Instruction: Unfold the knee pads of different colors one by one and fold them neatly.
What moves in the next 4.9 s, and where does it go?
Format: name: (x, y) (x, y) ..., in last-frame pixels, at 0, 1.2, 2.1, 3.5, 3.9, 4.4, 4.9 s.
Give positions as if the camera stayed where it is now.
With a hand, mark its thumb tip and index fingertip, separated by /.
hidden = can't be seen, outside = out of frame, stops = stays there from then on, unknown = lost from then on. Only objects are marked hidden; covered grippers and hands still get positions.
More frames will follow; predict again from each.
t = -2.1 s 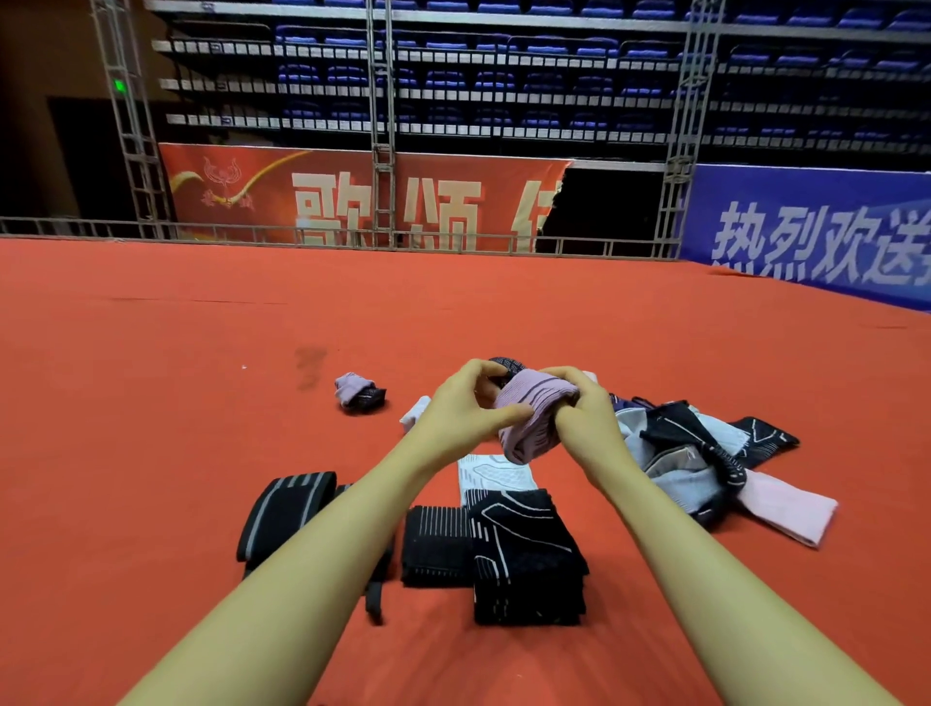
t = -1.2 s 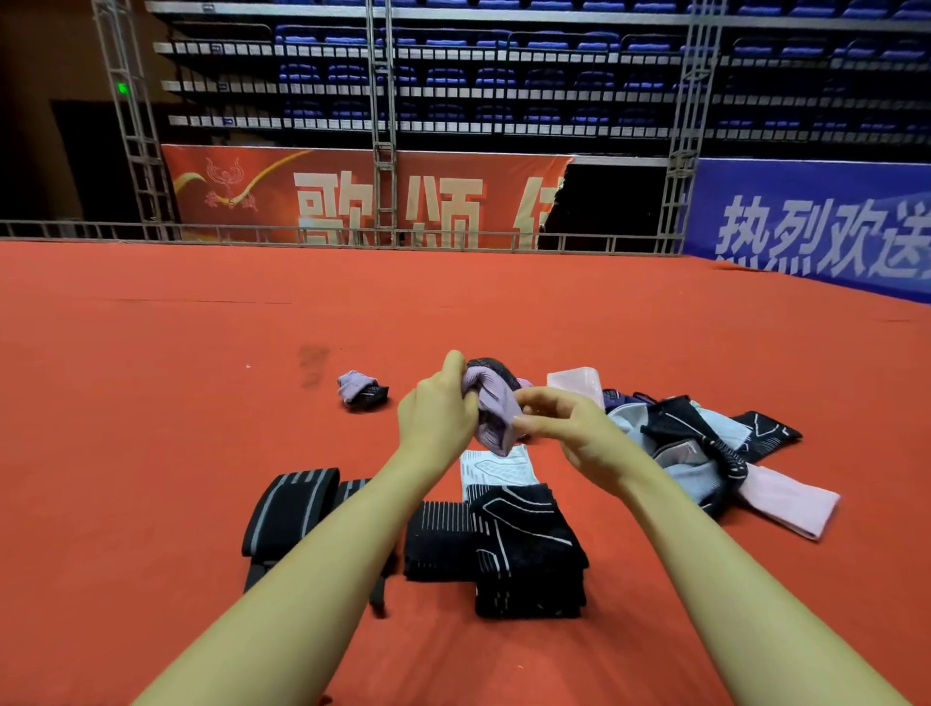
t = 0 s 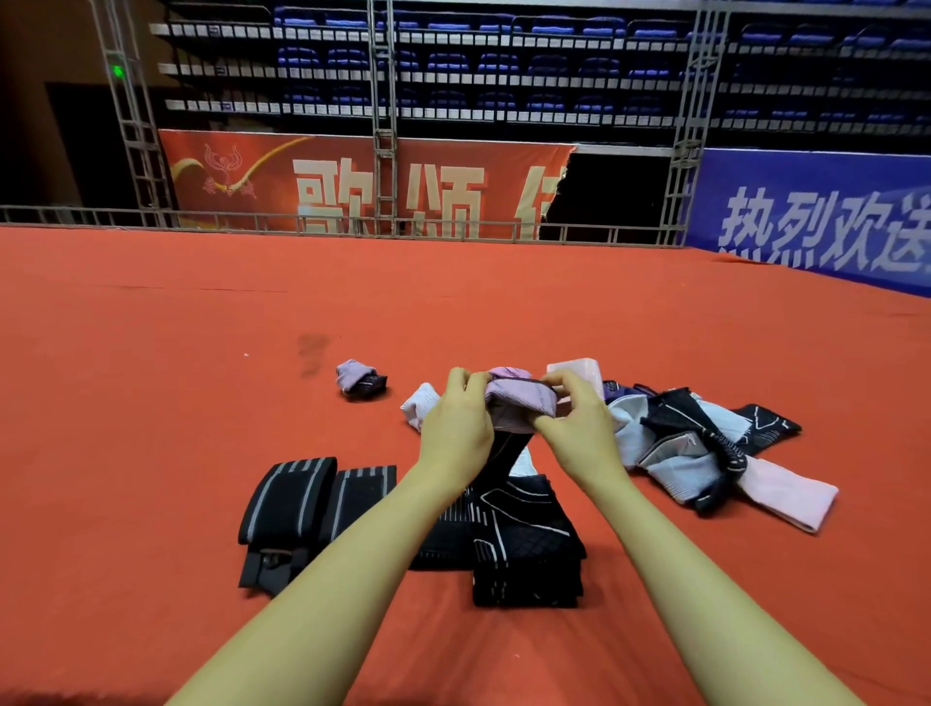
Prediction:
black knee pad with purple lining: (514, 415) (511, 472) (496, 427) (500, 460) (453, 489) (523, 492) (540, 500)
left hand: (473, 400)/(486, 375) (491, 459)/(492, 444) (468, 377)/(468, 355) (439, 403)/(422, 437) (412, 448)/(412, 430) (505, 476)/(510, 439) (507, 497)/(504, 463)
right hand: (533, 418)/(532, 388) (530, 476)/(547, 466) (542, 400)/(551, 392) (511, 389)/(495, 383) (479, 498)/(481, 475) (515, 434)/(525, 464) (564, 482)/(573, 491)

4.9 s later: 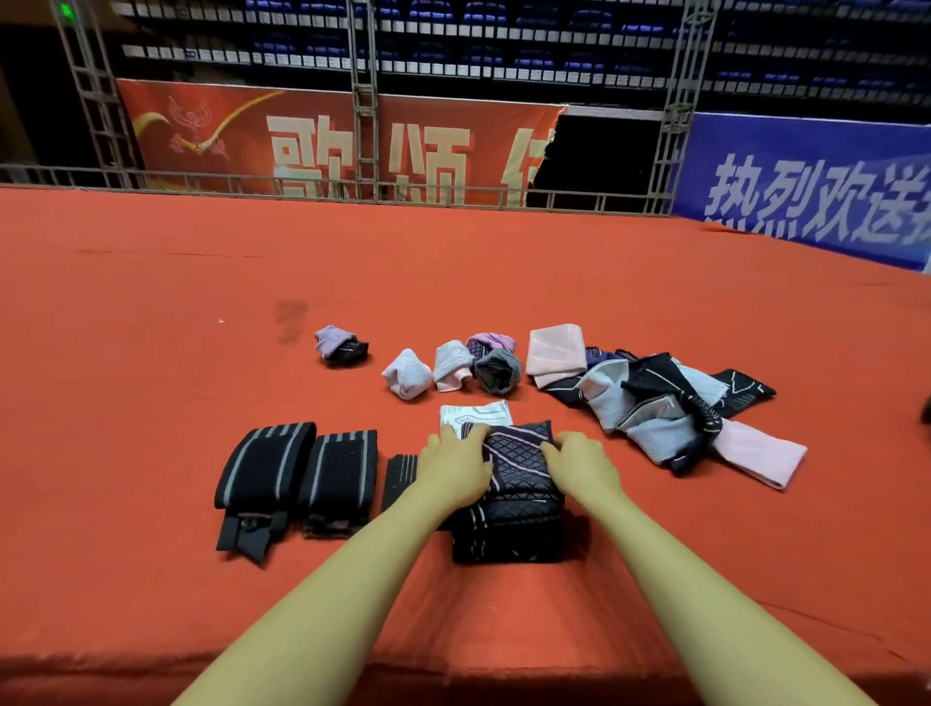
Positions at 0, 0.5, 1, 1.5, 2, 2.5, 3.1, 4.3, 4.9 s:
black knee pad with purple lining: (518, 459) (510, 411) (486, 394) (485, 423) stops
black knee pad with gray lining: (498, 371) (498, 371) (498, 371) (498, 371) (498, 371) (496, 381) (504, 338) (497, 359) (474, 377)
left hand: (486, 456)/(484, 424) (479, 392)/(486, 373) (461, 379)/(461, 365) (464, 423)/(476, 407) (482, 371)/(484, 355) (481, 393)/(487, 369) (483, 326)/(489, 321) (504, 390)/(482, 345) (443, 332)/(456, 341)
right hand: (543, 442)/(551, 451) (538, 387)/(546, 404) (502, 379)/(511, 396) (497, 419)/(495, 391) (509, 376)/(520, 350) (501, 397)/(502, 372) (518, 338)/(524, 309) (522, 343)/(510, 346) (515, 393)/(477, 351)

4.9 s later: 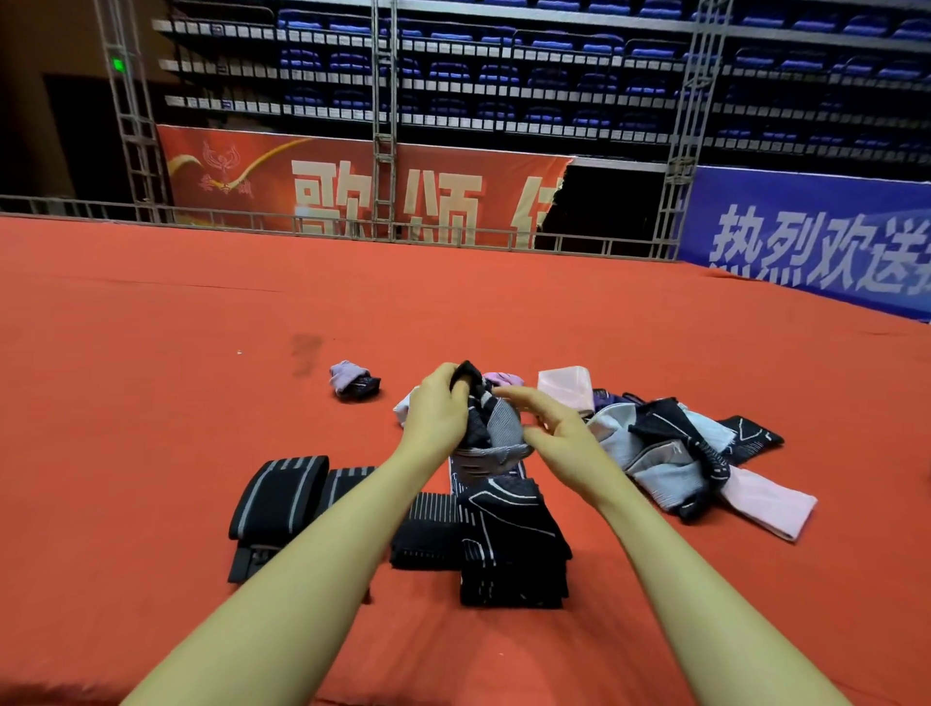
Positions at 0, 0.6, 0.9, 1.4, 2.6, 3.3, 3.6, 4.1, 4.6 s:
black knee pad with gray lining: (487, 419) (484, 391) (500, 360) (490, 371) (497, 398) (478, 400) (492, 397) (489, 397) (479, 404)
left hand: (458, 375)/(471, 384) (435, 357)/(441, 364) (509, 358)/(509, 346) (485, 398)/(488, 387) (498, 427)/(483, 400) (455, 406)/(450, 401) (492, 414)/(485, 408) (491, 399)/(491, 396) (463, 404)/(453, 406)
right hand: (526, 437)/(491, 395) (534, 406)/(548, 407) (532, 380)/(538, 379) (519, 407)/(518, 390) (511, 410)/(519, 399) (493, 431)/(499, 410) (512, 404)/(521, 402) (514, 411)/(505, 403) (498, 424)/(502, 406)

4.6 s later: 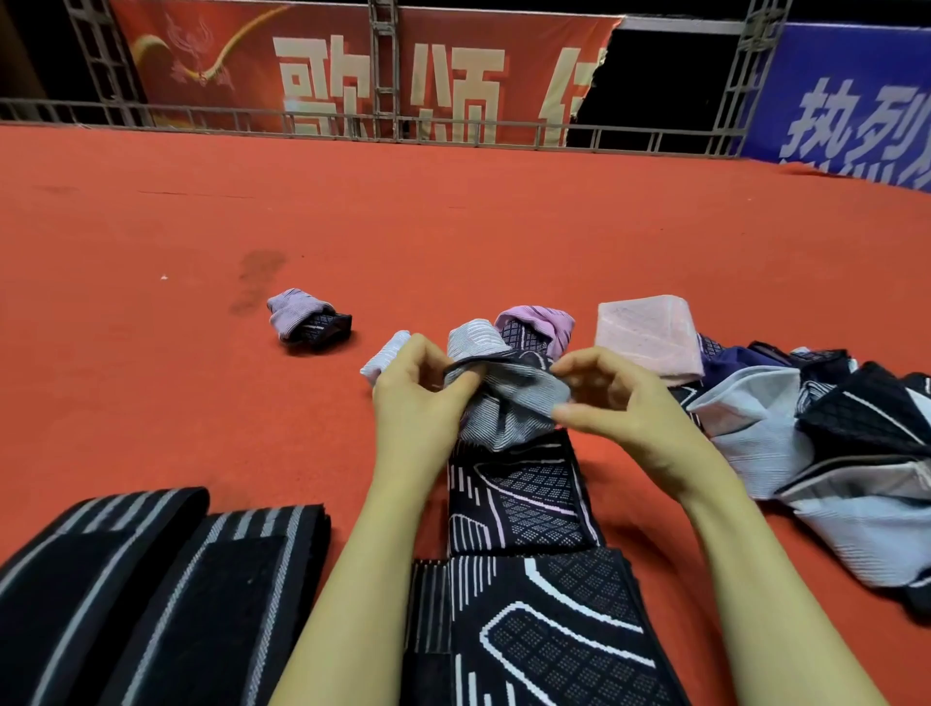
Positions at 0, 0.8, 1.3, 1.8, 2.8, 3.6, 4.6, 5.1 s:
black knee pad with gray lining: (508, 399) (538, 367) (513, 365) (529, 368) (542, 381) (502, 616) (500, 620) (498, 601)
left hand: (474, 372)/(452, 381) (511, 372)/(503, 363) (443, 367)/(439, 351) (475, 348)/(488, 328) (404, 263)/(372, 304) (313, 523)/(308, 521) (348, 537)/(350, 505) (280, 459)/(282, 475)
right hand: (543, 419)/(551, 380) (563, 340)/(575, 348) (569, 370)/(586, 362) (562, 334)/(587, 343) (635, 327)/(619, 331) (612, 544)/(649, 575) (638, 565)/(640, 563) (721, 453)/(723, 503)

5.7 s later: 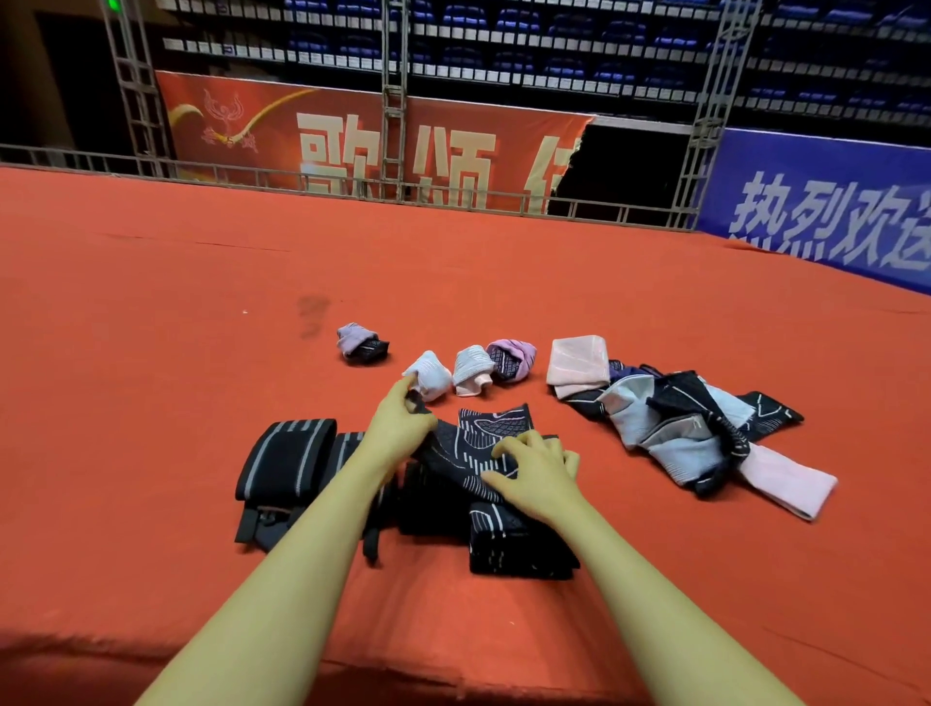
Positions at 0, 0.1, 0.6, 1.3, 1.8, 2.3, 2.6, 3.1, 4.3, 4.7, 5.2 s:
black knee pad with gray lining: (468, 459) (471, 453) (543, 449) (541, 453) (533, 390) (507, 412) (508, 418) (490, 437) stops
pink knee pad with white lining: (429, 376) (429, 376) (429, 376) (429, 376) (429, 376) (429, 376) (429, 376) (429, 376) (447, 349) (479, 377) (489, 400)
left hand: (429, 421)/(420, 373) (451, 410)/(441, 358) (515, 430)/(505, 415) (516, 436)/(512, 410) (506, 383)/(503, 357) (484, 417)/(478, 399) (489, 426)/(496, 401) (476, 400)/(483, 392) (443, 367)/(439, 333) (478, 380)/(462, 366) (476, 399)/(466, 387)
right hand: (481, 470)/(493, 453) (483, 464)/(491, 454) (555, 438)/(566, 453) (545, 441)/(560, 449) (552, 380)/(553, 379) (526, 415)/(530, 412) (519, 430)/(507, 388) (502, 394)/(493, 397) (463, 351)/(445, 342) (495, 367)/(493, 367) (491, 421)/(493, 422)

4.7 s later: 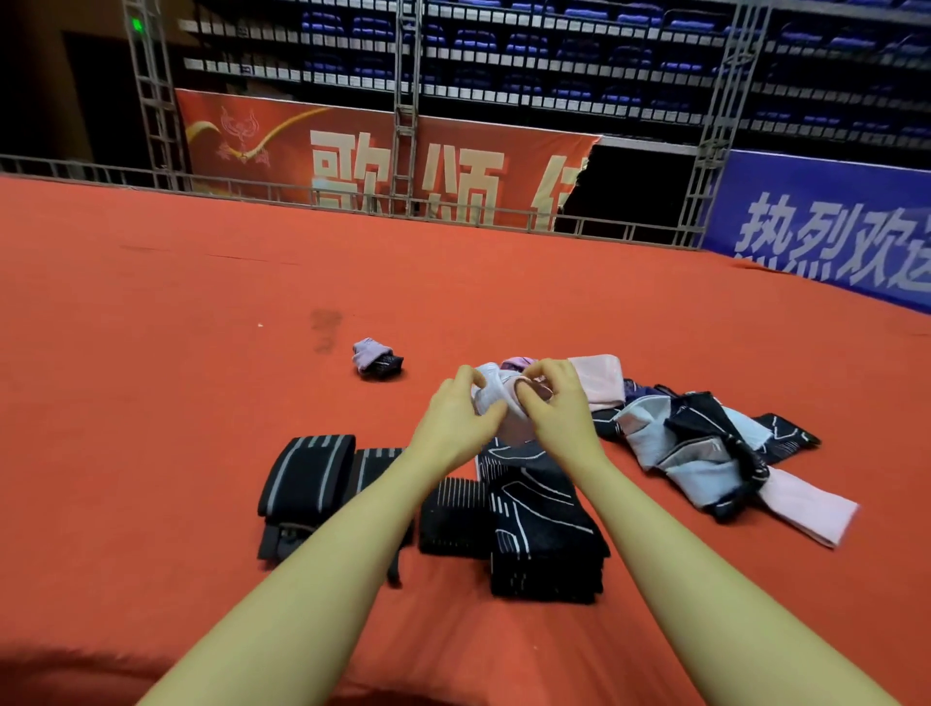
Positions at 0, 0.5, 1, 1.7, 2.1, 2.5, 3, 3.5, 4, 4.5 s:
pink knee pad with white lining: (503, 399) (513, 422) (526, 409) (537, 417) (540, 423) (533, 436) (519, 411) (534, 436) (539, 449) (538, 425)
left hand: (502, 402)/(486, 388) (500, 421)/(489, 408) (479, 395)/(495, 386) (515, 353)/(519, 364) (530, 384)/(541, 384) (535, 374)/(534, 381) (485, 368)/(484, 352) (510, 342)/(505, 365) (498, 398)/(518, 367) (516, 368)/(505, 398)
right hand: (519, 389)/(517, 389) (515, 444)/(518, 446) (545, 417)/(550, 408) (566, 383)/(545, 370) (556, 371)/(544, 380) (557, 399)/(553, 389) (561, 388)/(569, 382) (557, 395)/(559, 375) (559, 400)/(544, 383) (568, 364)/(568, 358)

